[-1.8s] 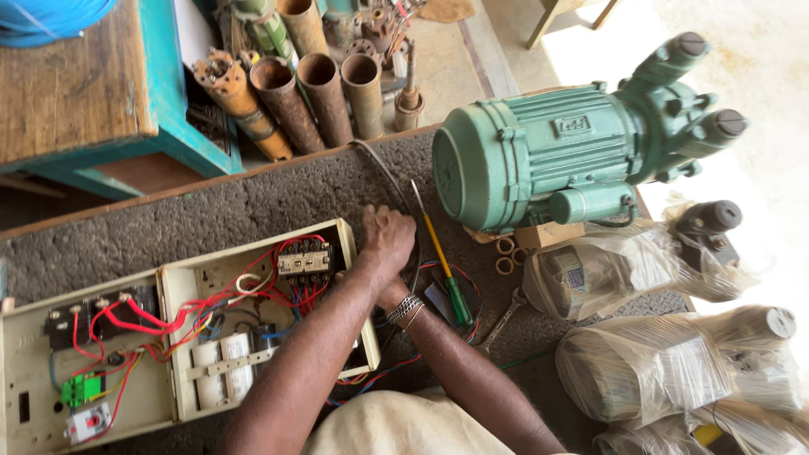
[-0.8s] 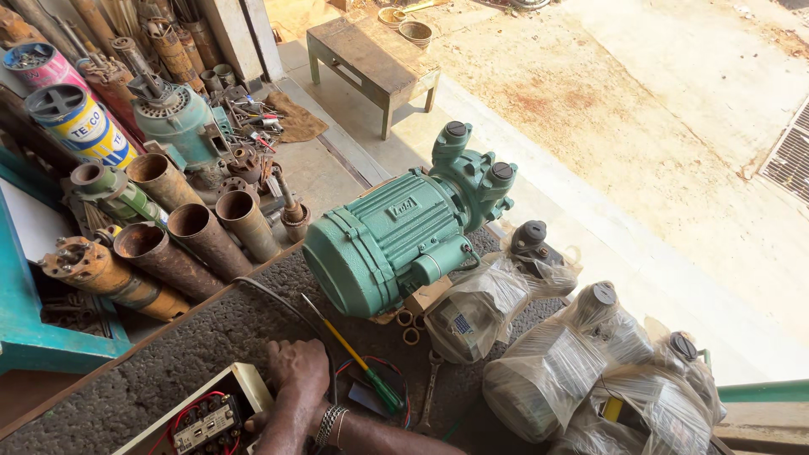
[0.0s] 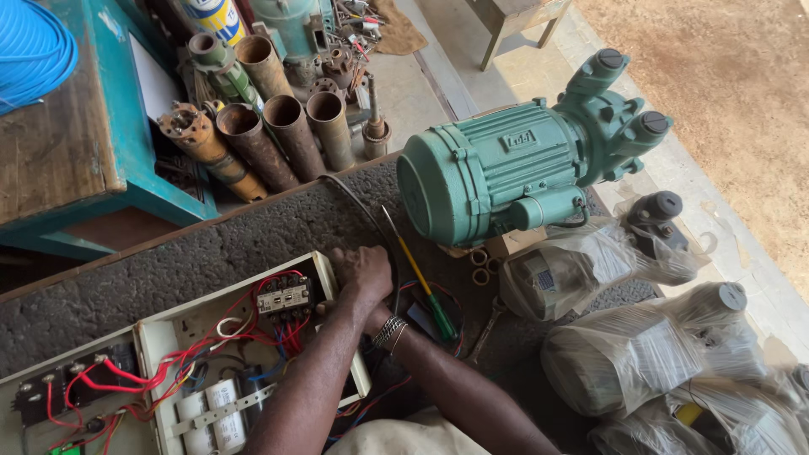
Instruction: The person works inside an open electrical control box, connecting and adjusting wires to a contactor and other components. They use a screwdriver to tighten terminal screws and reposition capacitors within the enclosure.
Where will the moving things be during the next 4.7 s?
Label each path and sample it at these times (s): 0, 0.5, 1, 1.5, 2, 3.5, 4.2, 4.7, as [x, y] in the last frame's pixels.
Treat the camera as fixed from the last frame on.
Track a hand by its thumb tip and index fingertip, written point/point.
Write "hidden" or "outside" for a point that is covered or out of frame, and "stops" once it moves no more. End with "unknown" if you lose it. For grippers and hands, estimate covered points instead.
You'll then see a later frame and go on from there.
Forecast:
open beige electrical control box: [158, 385] [156, 393] [160, 400] [184, 391] [190, 384] [183, 385] stops
left hand: [376, 274]/[374, 274] [365, 283]/[365, 277] [399, 279]/[395, 269] [295, 361]/[293, 346] [294, 364]/[293, 347] [325, 332]/[324, 329] [315, 333]/[309, 320] [316, 334]/[314, 331]
right hand: [327, 307]/[335, 281] [329, 309]/[337, 283] [330, 308]/[337, 282] [334, 294]/[340, 275] [338, 293]/[348, 274] [338, 296]/[344, 277] [333, 305]/[341, 279] [334, 303]/[341, 278]

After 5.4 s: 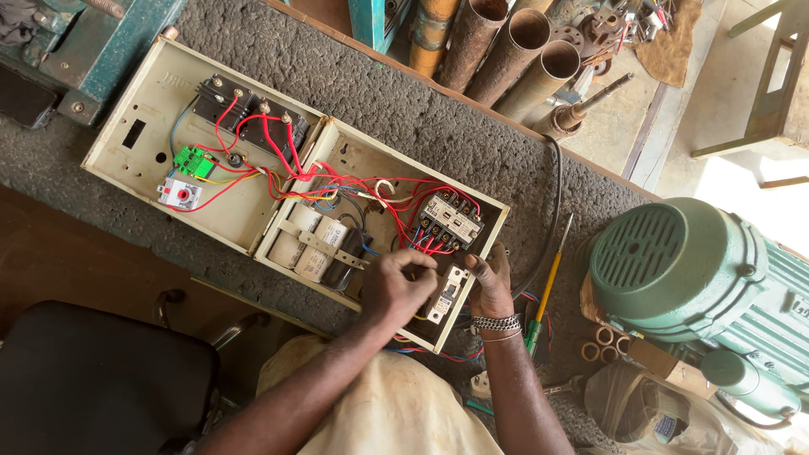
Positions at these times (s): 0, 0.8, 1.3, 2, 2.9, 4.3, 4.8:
left hand: [432, 270]/[433, 266] [535, 225]/[525, 231] [495, 240]/[500, 233] [452, 263]/[448, 264] [457, 256]/[459, 247] [534, 223]/[541, 228] [529, 243]/[536, 241]
right hand: [470, 259]/[478, 236] [456, 258]/[475, 229] [470, 253]/[479, 229] [474, 260]/[478, 239] [470, 259]/[477, 238] [475, 268]/[483, 233] [485, 276]/[491, 243]

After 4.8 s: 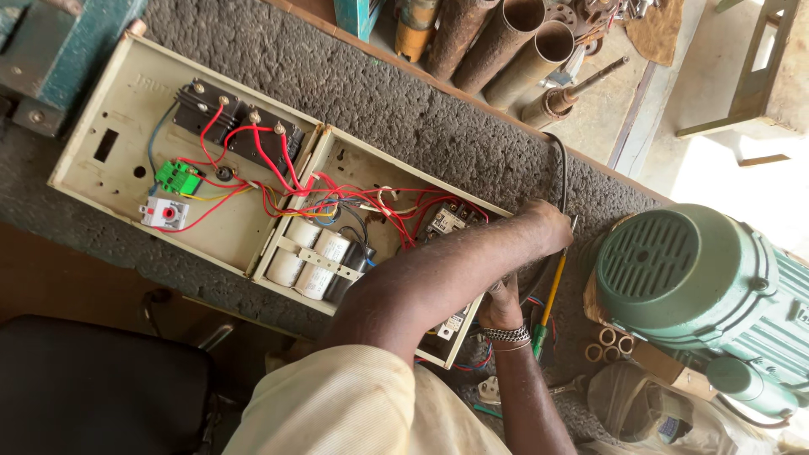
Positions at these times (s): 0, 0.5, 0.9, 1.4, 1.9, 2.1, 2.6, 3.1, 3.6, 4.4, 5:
left hand: [534, 248]/[540, 244] [536, 257]/[542, 254] [526, 261]/[536, 254] [538, 255]/[541, 250] [522, 254]/[524, 249] [525, 258]/[537, 243] [558, 247]/[568, 233] [485, 253]/[480, 252] [426, 303]/[422, 299] [465, 270]/[494, 255] [464, 269]/[470, 258]
right hand: [492, 282]/[494, 246] [494, 278]/[485, 246] [492, 277]/[489, 244] [493, 280]/[488, 244] [492, 276]/[494, 239] [491, 278]/[494, 236] [488, 275]/[492, 236] [486, 275]/[484, 239] [484, 277]/[484, 236] [480, 274]/[486, 236] [481, 270]/[486, 243]

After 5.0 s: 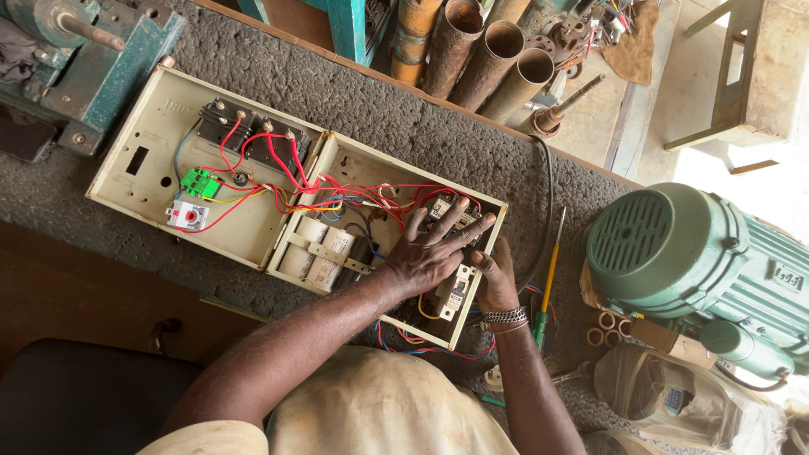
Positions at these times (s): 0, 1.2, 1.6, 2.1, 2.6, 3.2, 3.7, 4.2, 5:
left hand: [461, 253]/[465, 244] [520, 233]/[523, 230] [525, 240]/[528, 233] [454, 255]/[456, 244] [450, 258]/[450, 256] [457, 249]/[463, 244] [444, 264]/[446, 256] [443, 268]/[447, 258] [441, 271]/[447, 262]

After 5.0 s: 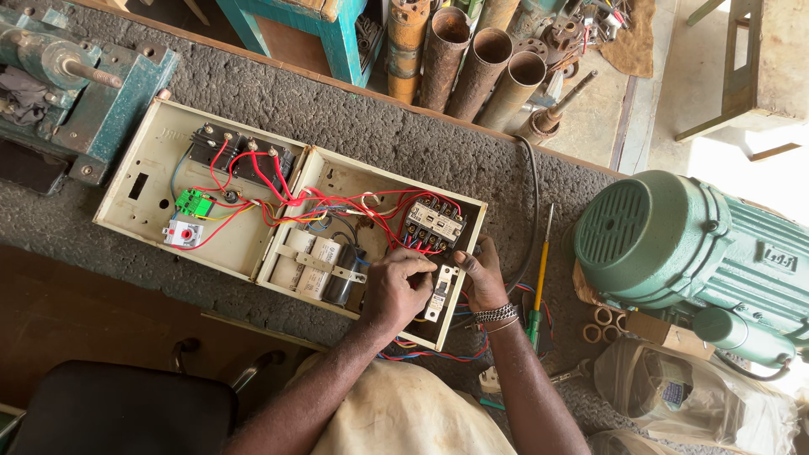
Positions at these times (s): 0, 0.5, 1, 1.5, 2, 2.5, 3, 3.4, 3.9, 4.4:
left hand: [427, 275]/[432, 265] [433, 264]/[438, 252] [440, 262]/[457, 249] [441, 259]/[453, 248] [443, 255]/[441, 253] [440, 256]/[439, 254] [438, 253]/[441, 249] stops

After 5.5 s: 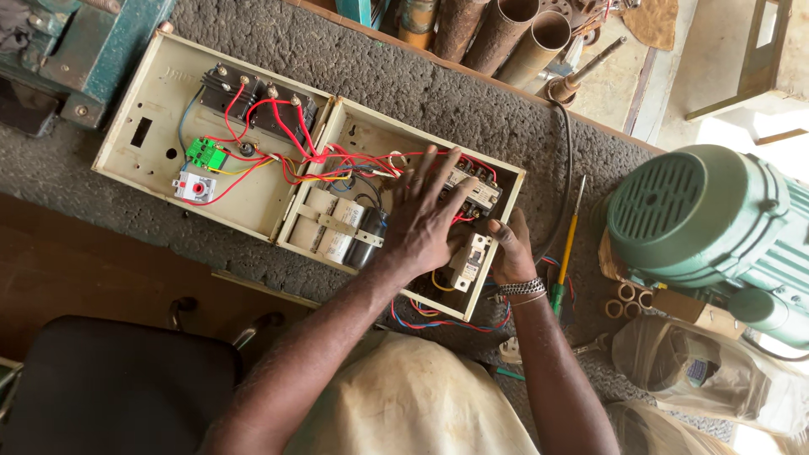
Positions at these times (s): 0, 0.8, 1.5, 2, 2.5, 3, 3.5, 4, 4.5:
left hand: [457, 238]/[472, 177] [456, 214]/[477, 174] [462, 220]/[476, 174] [462, 217]/[477, 175] [466, 227]/[476, 176] [457, 222]/[475, 177] [460, 221]/[476, 176] [460, 224]/[476, 178] [465, 227]/[476, 178]

